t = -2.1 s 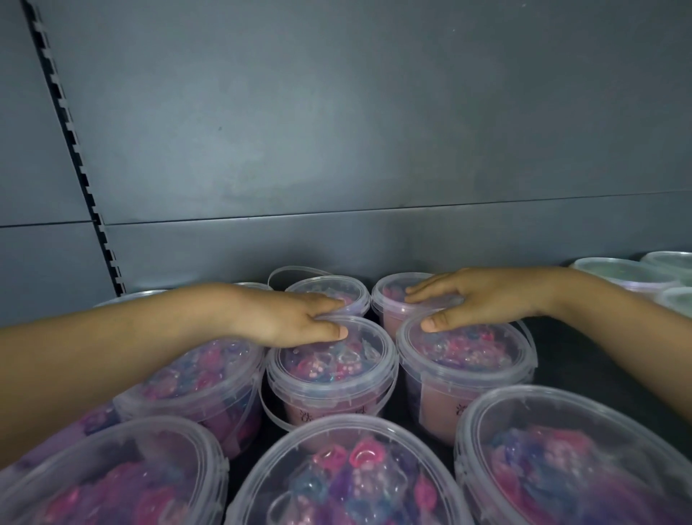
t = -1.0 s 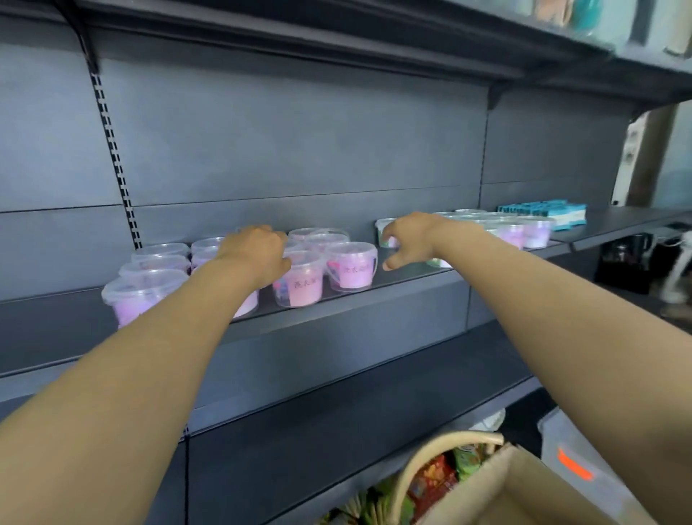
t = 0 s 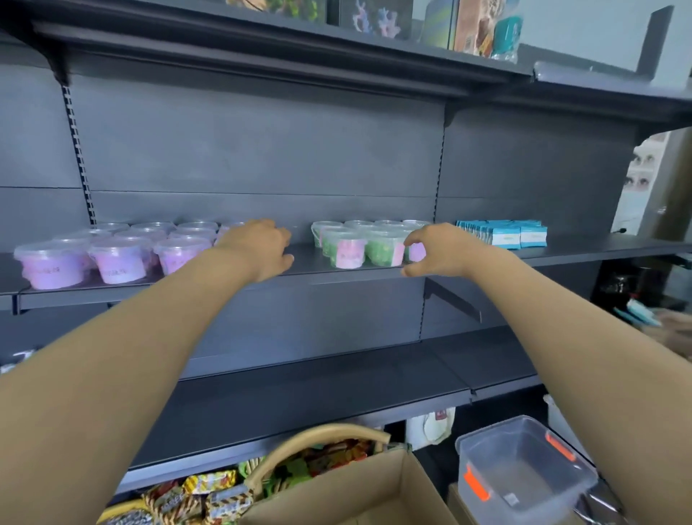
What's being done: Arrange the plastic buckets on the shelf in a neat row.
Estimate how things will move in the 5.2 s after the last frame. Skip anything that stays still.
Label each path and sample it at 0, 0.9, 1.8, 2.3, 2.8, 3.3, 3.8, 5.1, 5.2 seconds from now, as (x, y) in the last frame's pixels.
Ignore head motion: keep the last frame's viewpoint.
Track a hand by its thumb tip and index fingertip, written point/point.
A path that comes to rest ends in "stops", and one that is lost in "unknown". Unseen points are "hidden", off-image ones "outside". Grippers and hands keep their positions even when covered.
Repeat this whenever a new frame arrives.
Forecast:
clear bucket of green pods with pink label: (348, 250) (348, 250) (368, 260) (375, 256) (378, 254) (381, 252) stops
clear bucket of green pods with pink label: (386, 248) (386, 248) (440, 235) (439, 235) (432, 238) (425, 242) stops
clear bucket of green pods with pink label: (417, 248) (417, 248) (417, 248) (417, 248) (417, 248) (417, 248) (417, 248) (479, 233) (479, 233)
left hand: (293, 251)/(282, 245) (370, 240)/(361, 232) (401, 259)/(395, 250) (396, 247)/(391, 239) (401, 246)/(395, 236) (400, 245)/(394, 235) (406, 232)/(398, 229) (444, 243)/(433, 237) (446, 243)/(433, 237)
right hand: (402, 270)/(404, 240) (426, 245)/(422, 231) (417, 250)/(418, 241) (425, 246)/(418, 236) (420, 244)/(415, 236) (416, 245)/(411, 236) (437, 235)/(432, 228) (457, 243)/(453, 237) (459, 243)/(455, 237)

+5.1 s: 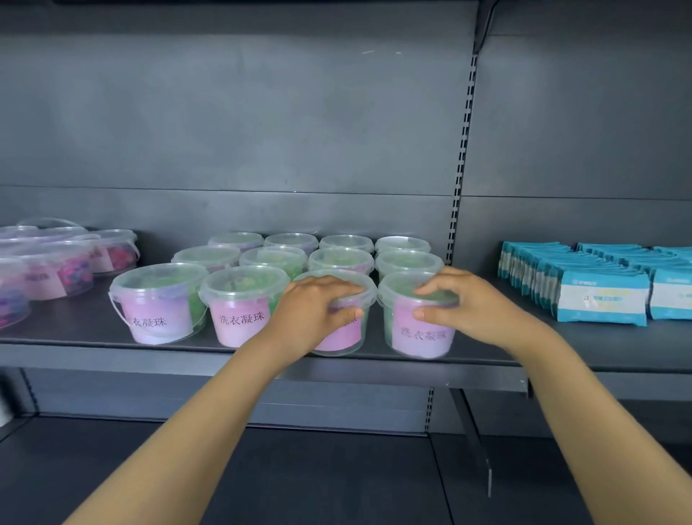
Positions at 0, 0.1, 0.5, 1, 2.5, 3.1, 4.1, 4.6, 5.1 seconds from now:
left hand: (363, 313)/(361, 290) (365, 314)/(362, 290) (360, 311)/(362, 285) (364, 292)/(364, 291) (332, 267)/(349, 258) (334, 269)/(339, 264) (375, 267)/(386, 251) stops
right hand: (412, 313)/(411, 296) (417, 314)/(413, 298) (403, 315)/(416, 299) (398, 284)/(426, 293) (344, 270)/(346, 263) (350, 268)/(351, 263) (405, 270)/(398, 260) (403, 269)/(404, 263) (410, 273)/(403, 266)

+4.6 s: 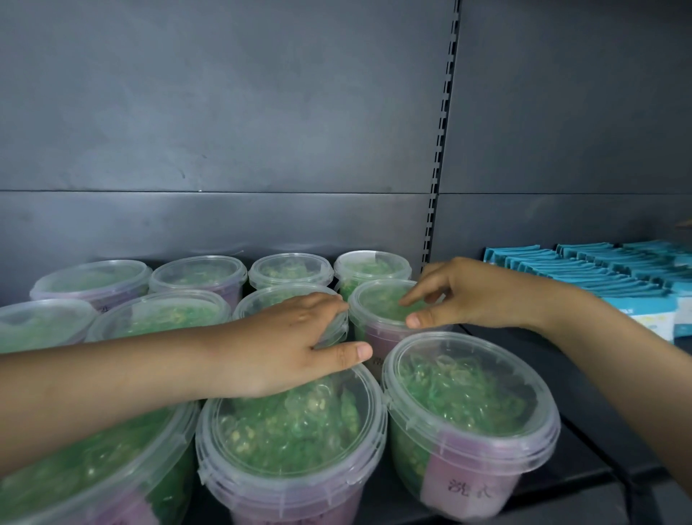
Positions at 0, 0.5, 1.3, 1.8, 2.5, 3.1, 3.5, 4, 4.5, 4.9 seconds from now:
clear bucket of green pods with pink label: (372, 270) (372, 270) (369, 276) (367, 275) (360, 267) (362, 266) (357, 264) (352, 263) (347, 260) (328, 290)
left hand: (371, 350)/(365, 288) (358, 336)/(364, 287) (326, 263)/(336, 261) (307, 280)/(332, 263) (304, 276)/(330, 261) (299, 267)/(329, 260) (297, 264)/(334, 257) (309, 272)/(335, 261) (314, 274)/(330, 261) (315, 294)/(321, 260)
right hand: (401, 325)/(392, 307) (411, 329)/(397, 317) (362, 273)/(351, 256) (352, 268)/(356, 261) (362, 267)/(366, 266) (381, 276)/(374, 261) (354, 275)/(391, 273) (358, 278)/(373, 270) (356, 276)/(369, 265) (365, 294)/(352, 266)

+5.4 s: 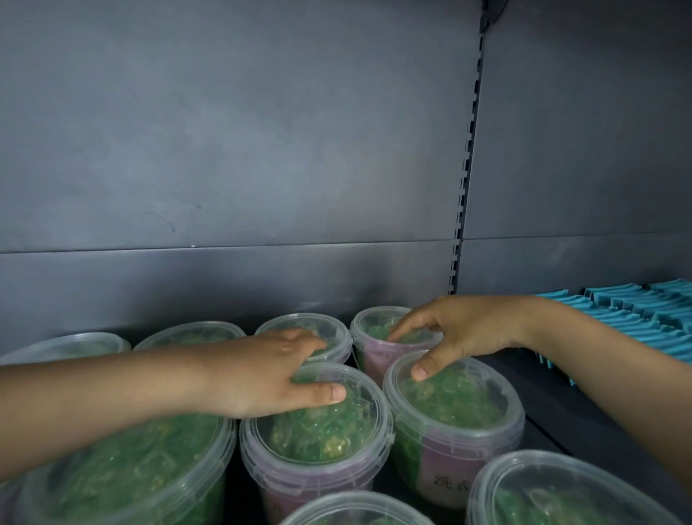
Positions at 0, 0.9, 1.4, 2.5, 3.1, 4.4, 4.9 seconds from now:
clear bucket of green pods with pink label: (130, 463) (130, 463) (130, 463) (130, 463) (154, 458) (146, 460) (131, 473)

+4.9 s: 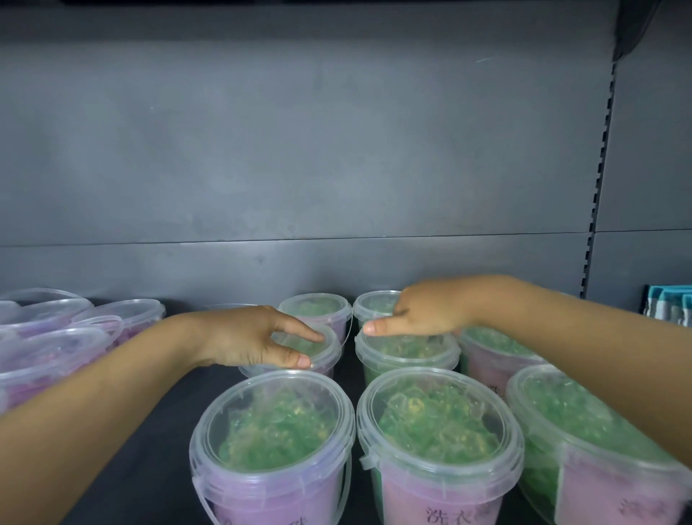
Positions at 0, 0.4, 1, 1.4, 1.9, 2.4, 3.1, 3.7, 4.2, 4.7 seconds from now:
clear bucket of green pods with pink label: (294, 353) (296, 350) (296, 352) (297, 351) (310, 344) stops
left hand: (314, 374)/(336, 347) (315, 372)/(333, 347) (316, 375)/(330, 348) (324, 358)/(327, 337) (321, 362)/(331, 349) (312, 412)/(325, 356) (305, 419)/(329, 354) (303, 357)/(296, 343) (442, 303)/(430, 282) (498, 320)/(485, 312)
right hand: (366, 343)/(402, 348) (369, 352)/(399, 347) (370, 346)/(415, 347) (390, 381)/(382, 346) (392, 387)/(377, 343) (398, 397)/(383, 348) (393, 403)/(382, 347) (477, 402)/(477, 374) (584, 321)/(568, 300) (486, 302)/(464, 289)

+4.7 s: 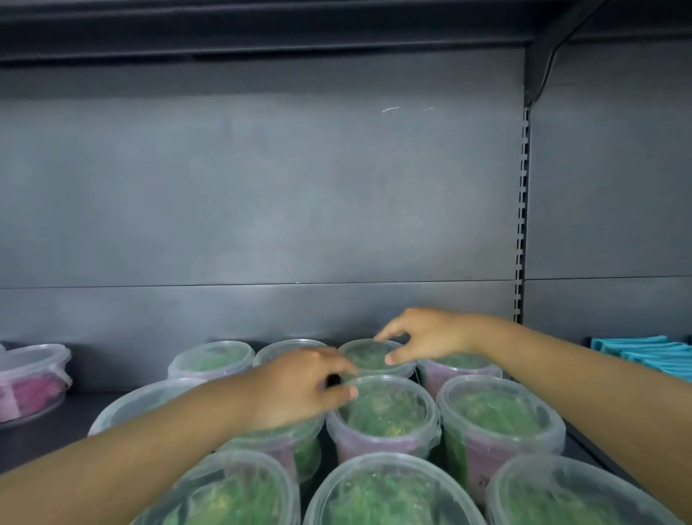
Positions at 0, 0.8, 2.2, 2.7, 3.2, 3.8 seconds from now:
left hand: (365, 389)/(368, 374) (368, 440)/(392, 407) (372, 428)/(387, 403) (392, 427)/(401, 400) (404, 423)/(420, 402) (360, 410)/(358, 395)
right hand: (381, 361)/(370, 343) (374, 369)/(370, 350) (374, 367)/(368, 360) (371, 368)/(366, 361) (374, 370)/(368, 359) (387, 372)/(387, 363)

